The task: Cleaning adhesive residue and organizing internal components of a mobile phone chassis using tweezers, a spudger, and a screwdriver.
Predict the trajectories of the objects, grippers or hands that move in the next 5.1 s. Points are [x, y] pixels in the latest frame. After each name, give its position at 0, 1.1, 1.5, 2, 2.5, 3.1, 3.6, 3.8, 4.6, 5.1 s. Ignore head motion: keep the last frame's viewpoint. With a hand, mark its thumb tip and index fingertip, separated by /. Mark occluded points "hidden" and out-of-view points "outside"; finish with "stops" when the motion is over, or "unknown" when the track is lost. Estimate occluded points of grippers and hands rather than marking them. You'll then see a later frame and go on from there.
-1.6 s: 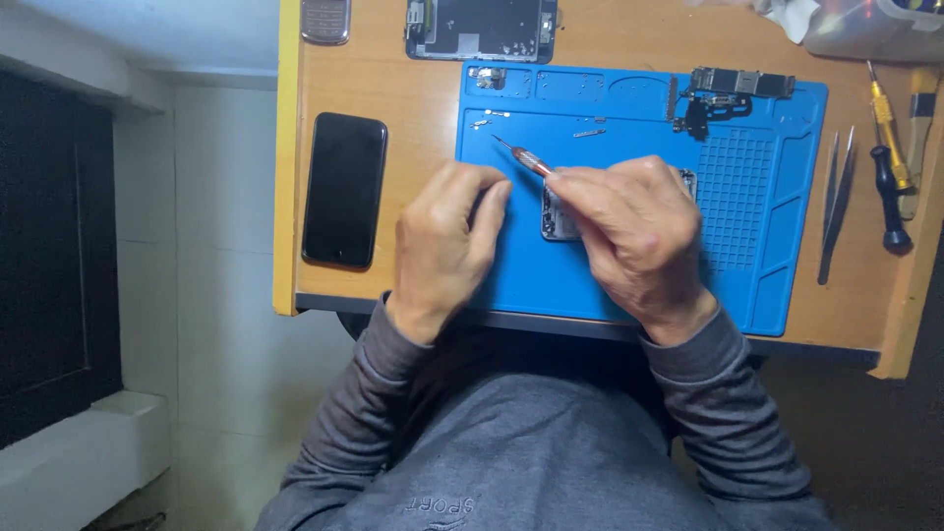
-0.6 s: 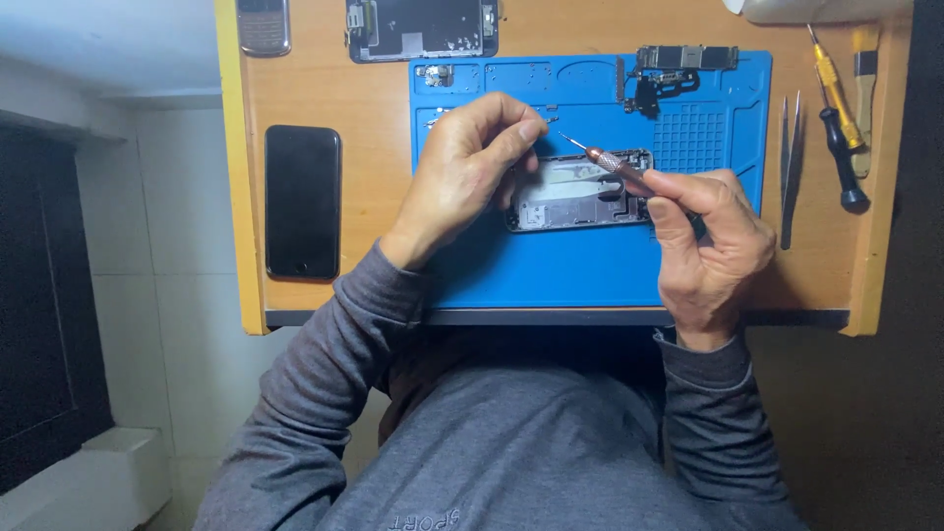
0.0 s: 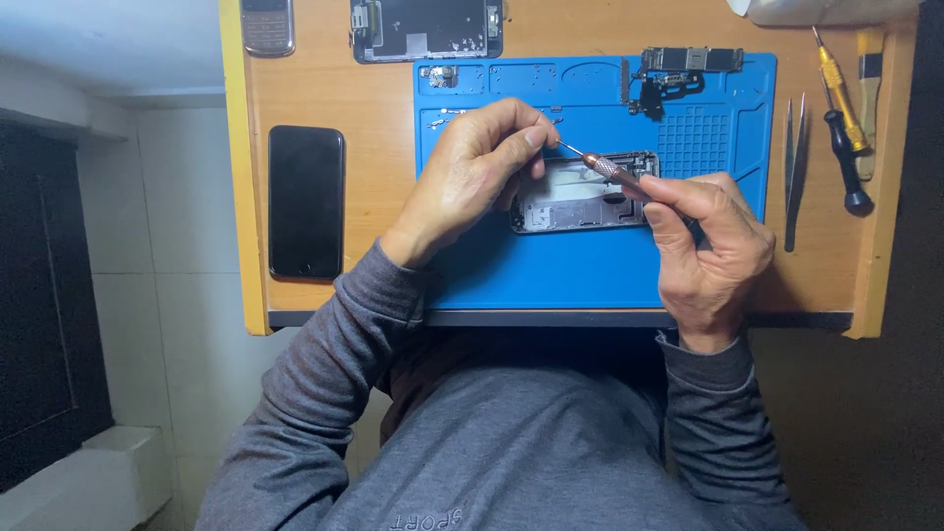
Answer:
copper-handled precision screwdriver: [624, 177] [619, 181] [618, 182] [616, 180] [618, 180] [615, 181] [615, 181] [616, 181] [652, 175] [649, 174]
left hand: [541, 128]/[555, 143] [544, 131]/[552, 148] [546, 130]/[551, 148] [546, 129]/[550, 149] [543, 130]/[550, 146] [546, 130]/[546, 148] [541, 126]/[544, 143] [538, 126]/[541, 142] [548, 241]/[516, 157] [549, 224]/[516, 152]
right hand: [652, 200]/[652, 181] [644, 211]/[647, 188] [642, 211]/[644, 189] [641, 209]/[642, 192] [641, 209]/[644, 189] [638, 209]/[640, 189] [638, 210]/[643, 190] [641, 210]/[645, 190] [678, 201]/[675, 184] [676, 200]/[674, 183]

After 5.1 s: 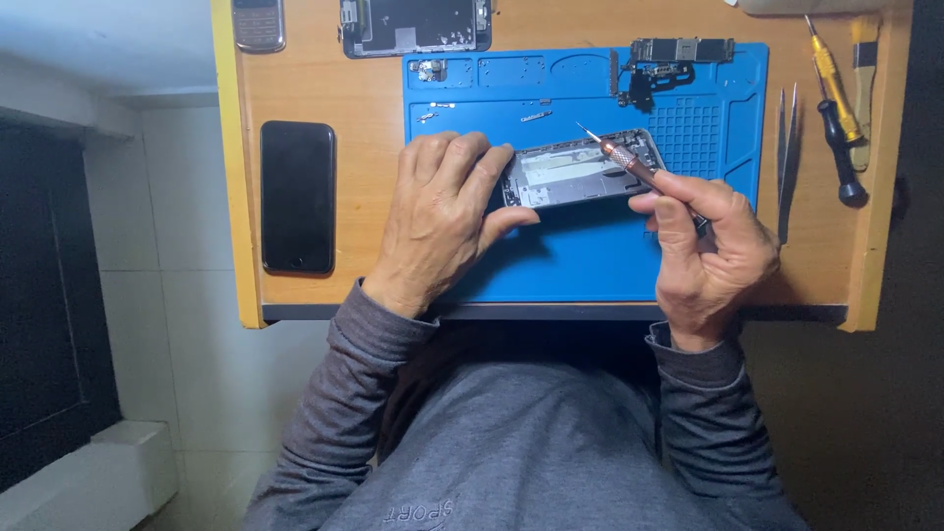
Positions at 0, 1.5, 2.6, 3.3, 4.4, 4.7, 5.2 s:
copper-handled precision screwdriver: [637, 168] [599, 188] [596, 187] [582, 190] stops
right hand: [664, 194]/[663, 177] [606, 216]/[615, 200] [602, 214]/[612, 193] [584, 221]/[588, 201] [579, 215]/[603, 204] [555, 233]/[578, 199] [570, 223]/[592, 204]

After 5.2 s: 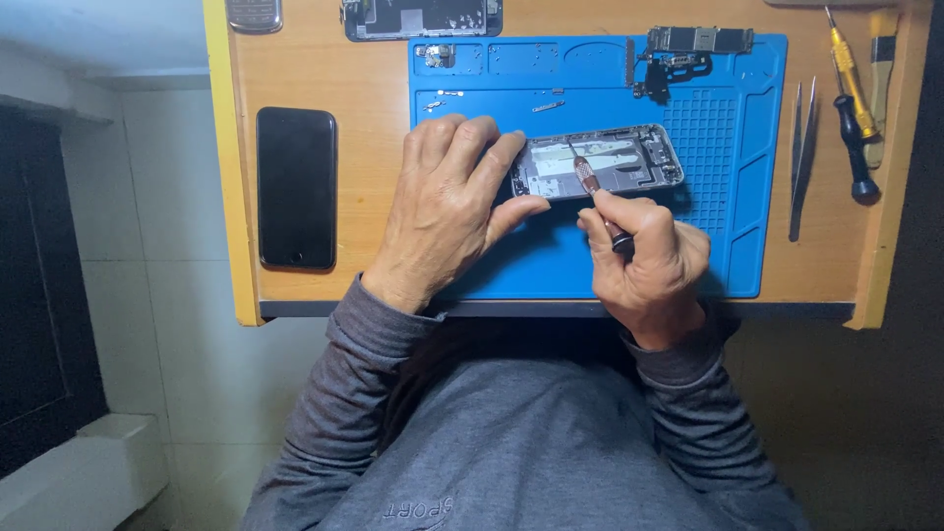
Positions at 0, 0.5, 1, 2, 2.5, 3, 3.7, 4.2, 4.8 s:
right hand: [582, 217]/[606, 198] [575, 211]/[593, 189] [594, 233]/[602, 188] [578, 252]/[603, 201] [584, 223]/[602, 197] [562, 234]/[604, 201] [589, 238]/[603, 197] [589, 245]/[596, 198] [570, 251]/[600, 200]

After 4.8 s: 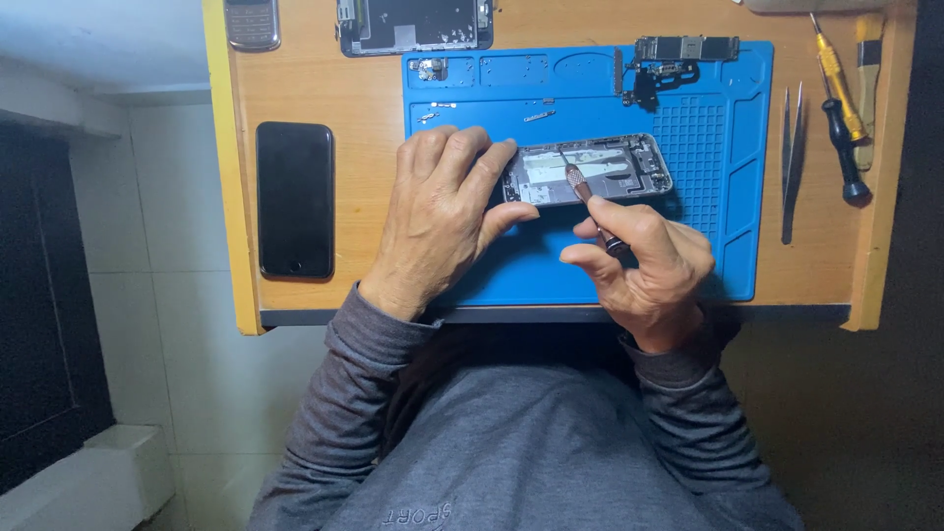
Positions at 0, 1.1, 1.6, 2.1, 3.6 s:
copper-handled precision screwdriver: [586, 195] [588, 191] [600, 182] [593, 189] [595, 193]
right hand: [563, 258]/[593, 206] [574, 241]/[597, 200] [610, 197]/[619, 183] [593, 205]/[605, 196] [600, 212]/[612, 201]

